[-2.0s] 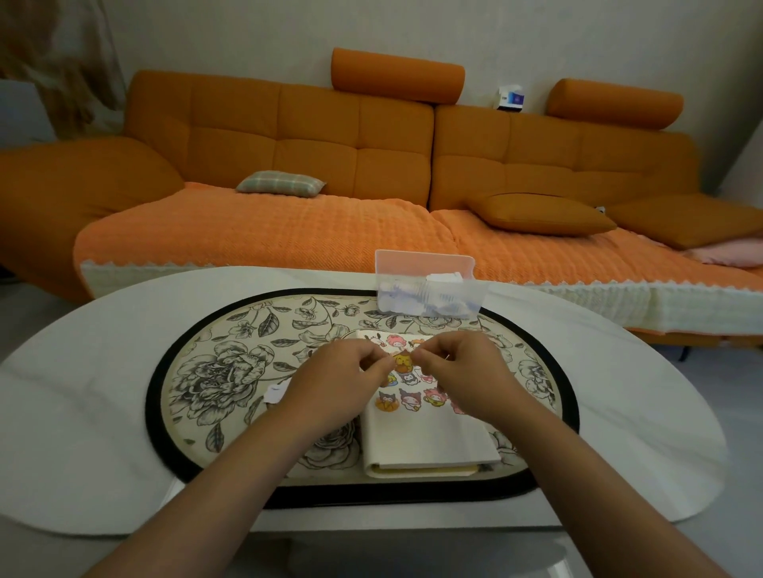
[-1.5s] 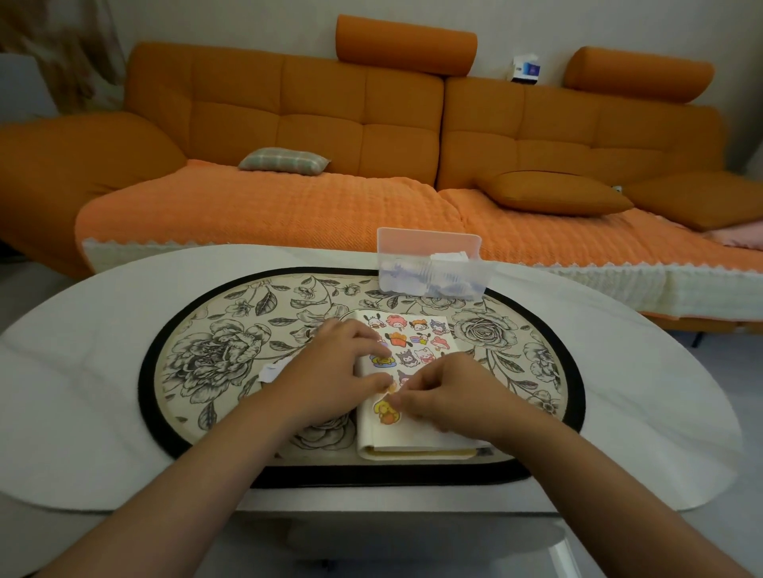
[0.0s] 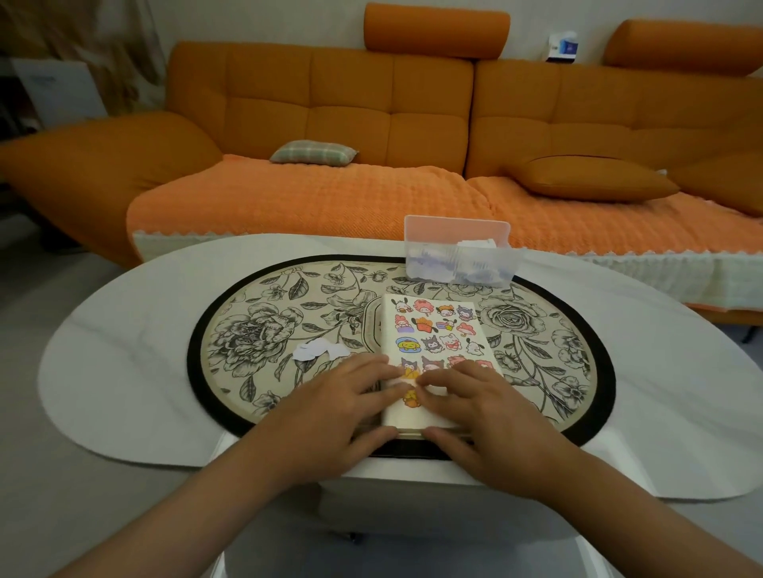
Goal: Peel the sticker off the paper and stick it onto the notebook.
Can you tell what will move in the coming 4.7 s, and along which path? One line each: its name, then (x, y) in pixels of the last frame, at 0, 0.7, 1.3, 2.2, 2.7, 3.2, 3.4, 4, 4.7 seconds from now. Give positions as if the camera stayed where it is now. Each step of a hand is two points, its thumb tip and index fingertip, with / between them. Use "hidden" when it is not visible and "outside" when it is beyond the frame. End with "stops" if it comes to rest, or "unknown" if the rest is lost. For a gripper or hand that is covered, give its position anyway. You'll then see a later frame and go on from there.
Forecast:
white puppy sticker with pointed hat: (337, 350) (337, 350) (337, 350) (318, 353) (357, 313) (401, 302) (410, 304) (418, 297) (421, 299)
left hand: (399, 427)/(407, 381) (400, 425)/(418, 400) (354, 344)/(366, 332) (318, 352)/(319, 349) (349, 309)/(352, 305) (396, 295)/(394, 295) (406, 298)/(404, 301) (419, 299)/(420, 311) (424, 298)/(428, 310)
right hand: (425, 426)/(415, 394) (423, 425)/(408, 384) (397, 356)/(388, 344) (340, 326)/(350, 338) (361, 307)/(359, 320) (409, 301)/(403, 311) (419, 299)/(412, 311) (428, 298)/(424, 307) (434, 293)/(431, 311)

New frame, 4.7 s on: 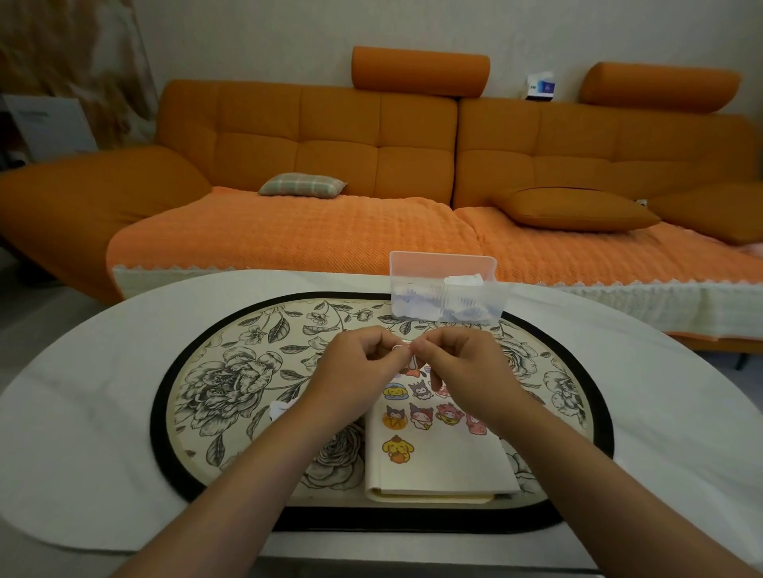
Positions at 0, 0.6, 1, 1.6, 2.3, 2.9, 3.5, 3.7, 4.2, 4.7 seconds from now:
white puppy sticker with pointed hat: (404, 347) (400, 349) (398, 350) (399, 348) (406, 343) (407, 344) (410, 345) (406, 342) (403, 337) (370, 320)
left hand: (408, 346)/(412, 359) (400, 351)/(400, 365) (400, 354)/(402, 368) (402, 350)/(402, 363) (408, 343)/(408, 356) (404, 344)/(409, 359) (406, 341)/(409, 356) (404, 341)/(407, 354) (396, 334)/(410, 339) (362, 315)/(364, 327)
right hand: (418, 340)/(415, 359) (414, 348)/(408, 367) (410, 351)/(408, 368) (413, 348)/(407, 369) (413, 343)/(404, 355) (415, 342)/(408, 358) (417, 343)/(409, 358) (410, 341)/(404, 352) (412, 331)/(407, 349) (421, 307)/(417, 319)

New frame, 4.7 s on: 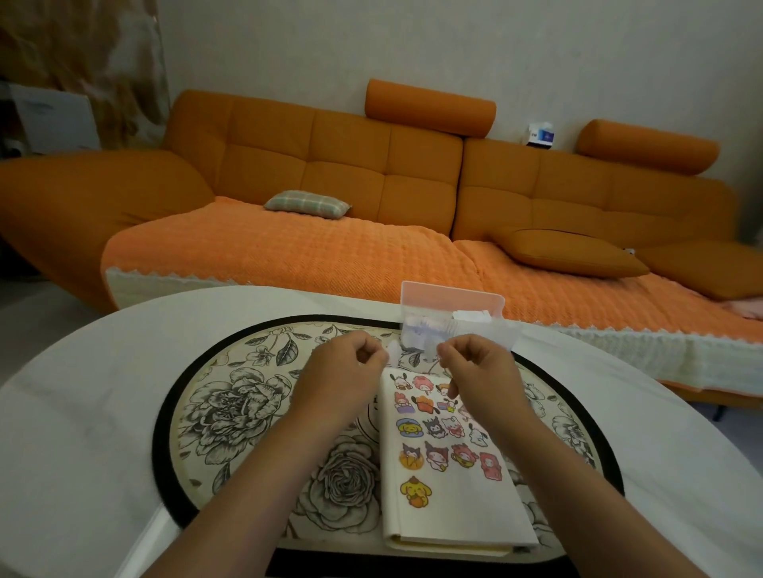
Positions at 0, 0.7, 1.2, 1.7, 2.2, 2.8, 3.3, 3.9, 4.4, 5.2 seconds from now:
white puppy sticker with pointed hat: (392, 353) (387, 345) (412, 365) (450, 379) (442, 385) (427, 375) (422, 404) (419, 455) (415, 459) (420, 464)
white notebook: (451, 459) (451, 459) (451, 459) (447, 458) (424, 433) stops
left hand: (384, 347)/(385, 359) (375, 348)/(380, 366) (413, 359)/(412, 396) (401, 387)/(381, 398) (394, 351)/(387, 355) (417, 375)/(412, 393) (413, 392)/(415, 423) (405, 422)/(408, 402) (419, 443)/(411, 403) (420, 474)/(421, 444)
right hand: (442, 344)/(438, 356) (413, 314)/(409, 305) (418, 371)/(419, 370) (460, 370)/(452, 381) (451, 381)/(444, 390) (446, 372)/(439, 351) (431, 392)/(435, 407) (419, 442)/(433, 461) (409, 448)/(430, 460) (437, 496)/(426, 462)

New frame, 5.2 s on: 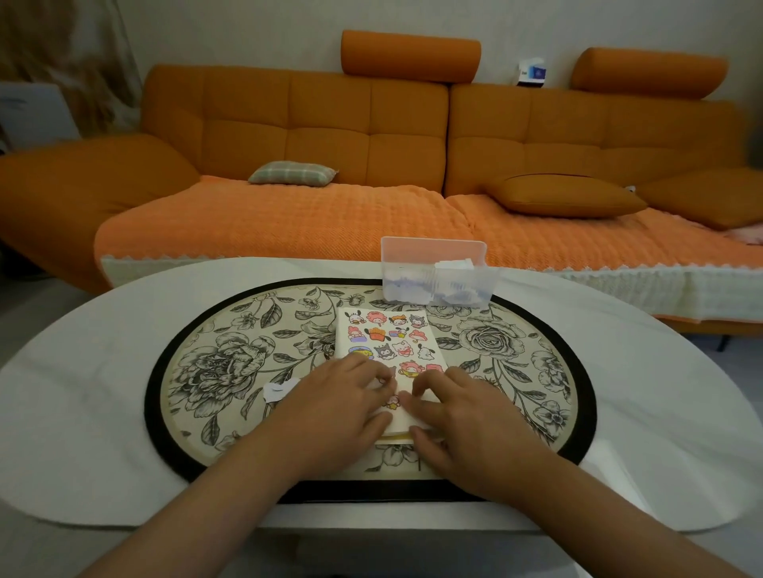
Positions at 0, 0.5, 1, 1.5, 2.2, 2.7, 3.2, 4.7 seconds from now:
pink cartoon sticker: (278, 390) (278, 390) (278, 390) (278, 390) (278, 390) (259, 392) (381, 345) (417, 325)
left hand: (392, 409)/(398, 384) (389, 422)/(393, 410) (386, 423)/(384, 404) (376, 415)/(385, 401) (271, 373)/(284, 353) (271, 390)/(266, 380) (316, 344)/(306, 350) (410, 320)/(415, 311)
right hand: (410, 427)/(402, 400) (404, 428)/(387, 385) (412, 436)/(401, 407) (410, 435)/(395, 394) (295, 374)/(287, 360) (280, 371)/(288, 378) (394, 334)/(384, 336) (422, 322)/(419, 331)

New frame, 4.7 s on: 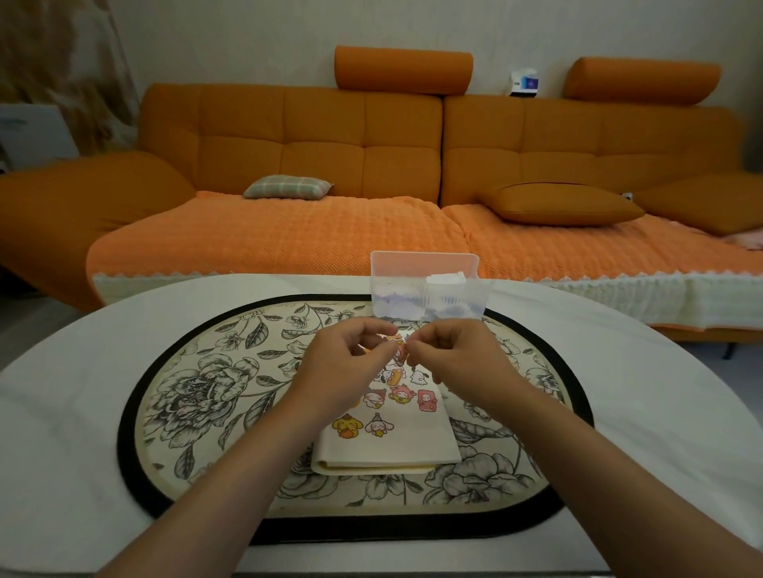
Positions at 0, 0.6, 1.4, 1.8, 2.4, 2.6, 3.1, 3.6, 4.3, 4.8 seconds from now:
pink cartoon sticker: (401, 348) (394, 344) (387, 337) (380, 336) (380, 339) (380, 338) (383, 345) (387, 339) stops
left hand: (394, 341)/(400, 331) (395, 341)/(394, 356) (391, 334)/(392, 353) (382, 333)/(379, 355) (382, 337)/(380, 354) (382, 336)/(379, 355) (387, 347)/(382, 363) (387, 335)/(379, 334) (384, 341)/(387, 352) (385, 334)/(391, 345)
right hand: (408, 343)/(405, 352) (402, 345)/(401, 349) (399, 331)/(395, 346) (393, 330)/(384, 346) (393, 335)/(393, 358) (393, 335)/(392, 357) (396, 348)/(388, 362) (397, 333)/(396, 355) (394, 335)/(387, 348) (394, 335)/(388, 348)

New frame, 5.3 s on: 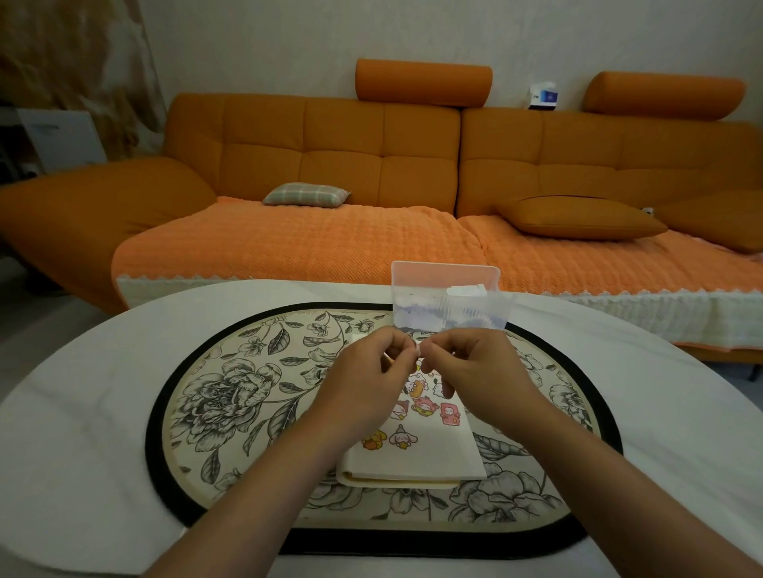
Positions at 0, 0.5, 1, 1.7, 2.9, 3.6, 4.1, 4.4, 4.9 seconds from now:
pink cartoon sticker: (418, 348) (411, 343) (407, 337) (359, 326) (416, 345) (428, 352) (441, 377) (434, 427) (427, 429)
left hand: (414, 344)/(415, 360) (410, 346)/(410, 363) (411, 335)/(412, 350) (353, 328)/(354, 344) (398, 335)/(401, 347) (422, 346)/(420, 364) (402, 374)/(402, 348) (408, 395)/(413, 380) (424, 407)/(413, 381)
right hand: (425, 343)/(419, 362) (416, 344)/(412, 351) (416, 334)/(411, 342) (425, 281)/(427, 271) (422, 346)/(426, 365) (434, 344)/(439, 333) (438, 369)/(451, 391) (431, 416)/(447, 438) (422, 418)/(444, 440)

